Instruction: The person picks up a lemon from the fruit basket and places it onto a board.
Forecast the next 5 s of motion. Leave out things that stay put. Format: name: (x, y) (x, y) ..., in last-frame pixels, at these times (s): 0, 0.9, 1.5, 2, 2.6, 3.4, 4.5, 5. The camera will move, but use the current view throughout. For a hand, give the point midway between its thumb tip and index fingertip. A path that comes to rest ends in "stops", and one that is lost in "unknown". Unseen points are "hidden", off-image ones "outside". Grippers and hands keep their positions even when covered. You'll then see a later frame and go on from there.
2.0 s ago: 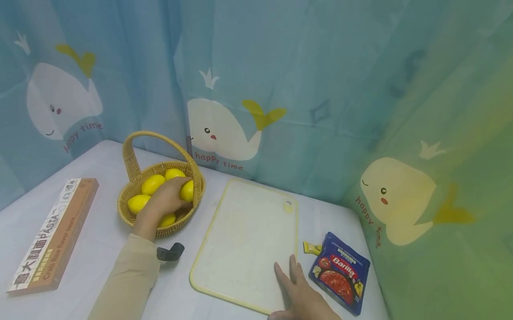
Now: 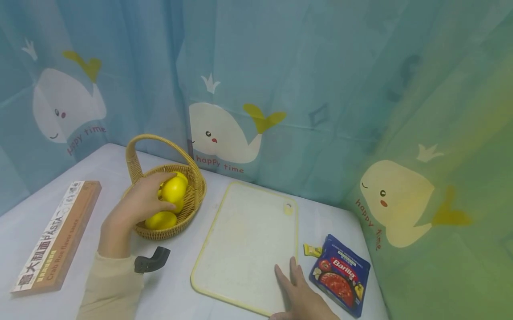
yellow lemon: (173, 189) (178, 192) (203, 199) (233, 198) (238, 196) (238, 201) stops
left hand: (185, 191) (189, 193) (213, 202) (246, 202) (252, 196) (248, 201) stops

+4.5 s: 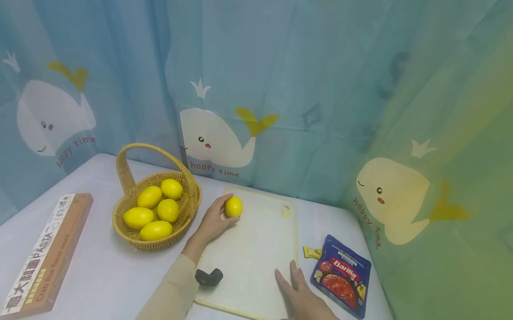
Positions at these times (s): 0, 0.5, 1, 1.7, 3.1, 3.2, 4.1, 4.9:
left hand: (245, 207) (246, 207) (245, 205) (246, 204) (259, 198) (260, 199) (237, 198) (175, 183)

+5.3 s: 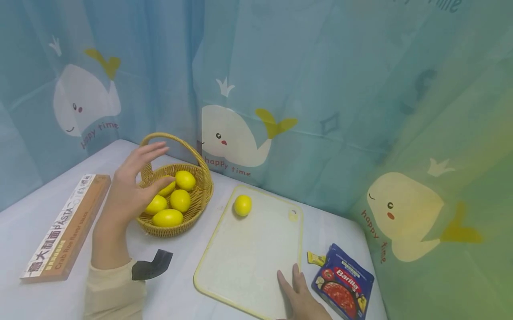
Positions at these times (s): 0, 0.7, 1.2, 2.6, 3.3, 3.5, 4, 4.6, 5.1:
left hand: (179, 166) (185, 167) (193, 174) (199, 192) (199, 197) (200, 198) (202, 199) stops

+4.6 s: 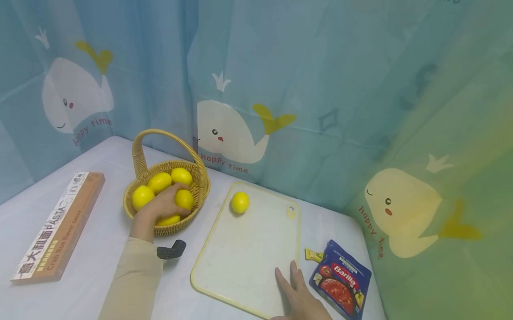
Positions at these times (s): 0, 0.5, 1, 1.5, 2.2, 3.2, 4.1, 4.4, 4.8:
yellow lemon: (184, 199) (184, 199) (184, 196) (185, 194) (186, 190) (183, 179) (186, 194) (201, 205) (218, 212)
left hand: (199, 200) (199, 200) (199, 195) (200, 193) (199, 189) (194, 179) (198, 196) (213, 206) (228, 212)

